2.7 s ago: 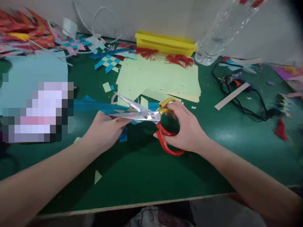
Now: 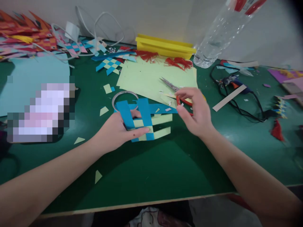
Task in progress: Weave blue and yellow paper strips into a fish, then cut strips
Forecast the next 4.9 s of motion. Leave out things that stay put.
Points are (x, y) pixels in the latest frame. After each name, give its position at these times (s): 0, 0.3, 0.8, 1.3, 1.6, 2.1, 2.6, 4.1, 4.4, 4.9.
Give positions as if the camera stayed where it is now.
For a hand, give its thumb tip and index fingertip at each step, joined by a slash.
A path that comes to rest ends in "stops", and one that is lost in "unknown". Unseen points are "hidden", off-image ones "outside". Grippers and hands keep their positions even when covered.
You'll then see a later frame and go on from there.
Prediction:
woven blue and yellow paper fish: (142, 124) (149, 129) (151, 120) (151, 115) (148, 123) (149, 117) (148, 118) (153, 141) (155, 142) (157, 130)
left hand: (148, 132)/(144, 124) (150, 137)/(152, 114) (148, 126)/(149, 107) (151, 124)/(150, 121) (147, 119)/(148, 115) (149, 125)/(148, 123) (146, 121)/(137, 128) (154, 146)/(150, 149) (154, 143)/(153, 151) (141, 122)/(153, 118)
right hand: (177, 106)/(176, 95) (158, 135)/(160, 128) (159, 124)/(161, 119) (162, 120)/(162, 113) (158, 127)/(158, 124) (161, 124)/(160, 120) (163, 119)/(162, 121) (163, 122)/(162, 111) (161, 129)/(159, 122) (166, 118)/(163, 116)

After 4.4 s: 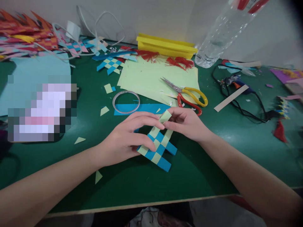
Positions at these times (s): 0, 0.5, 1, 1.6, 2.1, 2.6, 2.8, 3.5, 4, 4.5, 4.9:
woven blue and yellow paper fish: (155, 143) (158, 130) (158, 122) (157, 122) (153, 115) (152, 118) (154, 116) (154, 120) (153, 124) (153, 123) (153, 130)
left hand: (154, 144)/(153, 152) (142, 123)/(154, 118) (146, 126)/(147, 115) (146, 122)/(143, 113) (144, 115)/(137, 112) (143, 113)/(137, 116) (139, 111)/(139, 113) (148, 127)/(146, 132) (147, 124)/(134, 136) (147, 122)/(146, 112) (150, 125)/(151, 120)
right hand: (162, 129)/(160, 122) (167, 118)/(164, 116) (169, 110)/(167, 111) (170, 112)/(168, 110) (176, 115)/(192, 89) (162, 126)/(158, 127) (164, 125)/(161, 124) (164, 126)/(161, 117) (161, 123)/(160, 118) (158, 126)/(159, 123) (159, 124)/(156, 120)

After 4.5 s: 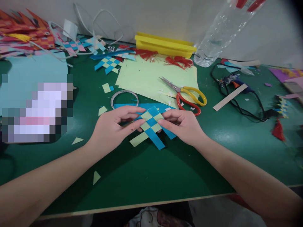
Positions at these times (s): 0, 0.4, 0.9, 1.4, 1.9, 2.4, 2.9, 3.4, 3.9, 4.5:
woven blue and yellow paper fish: (152, 122) (152, 130) (153, 134) (154, 134) (154, 135) (154, 139) (155, 138) (154, 139) (153, 138) (152, 136)
left hand: (145, 122)/(145, 112) (148, 125)/(149, 120) (148, 128)/(152, 125) (149, 126)/(150, 123) (148, 128)/(150, 129) (151, 130)/(152, 132) (152, 131)/(153, 130) (152, 131)/(153, 131) (150, 128)/(149, 132) (148, 127)/(147, 130)
right hand: (157, 126)/(157, 123) (158, 123)/(155, 120) (157, 125)/(156, 125) (157, 125)/(157, 126) (156, 126)/(155, 127) (156, 130)/(154, 131) (156, 128)/(155, 130) (156, 130)/(155, 131) (154, 133)/(152, 128) (154, 138)/(154, 133)

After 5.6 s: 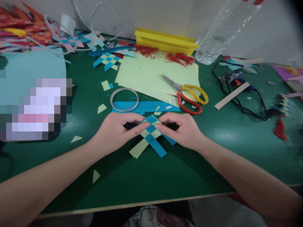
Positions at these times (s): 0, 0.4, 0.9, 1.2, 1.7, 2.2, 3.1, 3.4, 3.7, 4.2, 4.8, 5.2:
red and yellow handled scissors: (183, 90) (183, 90) (183, 90) (183, 90) (183, 89) (181, 87) (183, 100) (179, 102) (178, 105) (179, 106) (180, 107) (180, 102)
woven blue and yellow paper fish: (151, 129) (145, 119) (144, 120) (144, 122) (145, 121) (145, 123) (121, 94) (121, 94) (124, 95) (128, 97) (127, 96) (123, 93)
left hand: (148, 123)/(140, 132) (140, 114)/(138, 121) (141, 115)/(137, 122) (142, 116)/(137, 123) (142, 116)/(137, 124) (142, 116)/(136, 124) (112, 89)/(111, 90) (111, 89)/(110, 89) (113, 91)/(110, 89) (121, 94)/(115, 92) (120, 94)/(115, 93) (114, 90)/(110, 88)
right hand: (156, 128)/(158, 129) (170, 111)/(168, 115) (168, 112)/(168, 116) (181, 105)/(180, 109) (185, 101)/(190, 89) (190, 98)/(189, 88) (175, 117)/(182, 96) (175, 118)/(180, 97) (174, 122)/(177, 100) (174, 125)/(177, 106) (175, 125)/(181, 114) (174, 120)/(180, 103)

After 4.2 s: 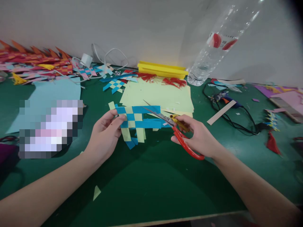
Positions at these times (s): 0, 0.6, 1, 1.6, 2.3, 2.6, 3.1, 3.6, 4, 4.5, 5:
red and yellow handled scissors: (173, 124) (174, 125) (174, 120) (169, 127) (169, 127) (169, 127) (169, 127) (170, 128) (171, 125) (171, 127) (168, 132)
woven blue and yellow paper fish: (131, 117) (130, 117) (127, 113) (125, 111) stops
left hand: (125, 116)/(121, 114) (125, 115)/(121, 114) (120, 112)/(117, 110) (117, 111)/(114, 108) stops
right hand: (169, 140)/(172, 123) (171, 140)/(176, 130) (169, 136)/(175, 121) (169, 142)/(170, 122) (169, 142)/(169, 129) (170, 143)/(170, 128) (169, 142)/(170, 130) (170, 143)/(172, 132) (171, 142)/(173, 125) (173, 142)/(172, 125) (170, 147)/(169, 129)

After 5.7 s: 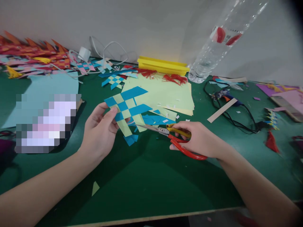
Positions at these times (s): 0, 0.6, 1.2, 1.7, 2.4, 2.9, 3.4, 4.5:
red and yellow handled scissors: (168, 132) (169, 133) (167, 136) (168, 131) (167, 135) (167, 138) (167, 140) (168, 135)
left hand: (116, 108)/(112, 106) (116, 107)/(115, 107) (118, 108)/(113, 107) (118, 106)/(110, 110) (121, 110)/(115, 114) (123, 111)/(117, 112) (121, 108)/(114, 113) (120, 109)/(119, 111)
right hand: (170, 148)/(169, 136) (171, 149)/(172, 138) (170, 153)/(168, 132) (170, 148)/(169, 127) (170, 151)/(168, 133) (171, 154)/(170, 138) (171, 154)/(169, 140) (173, 152)/(169, 132)

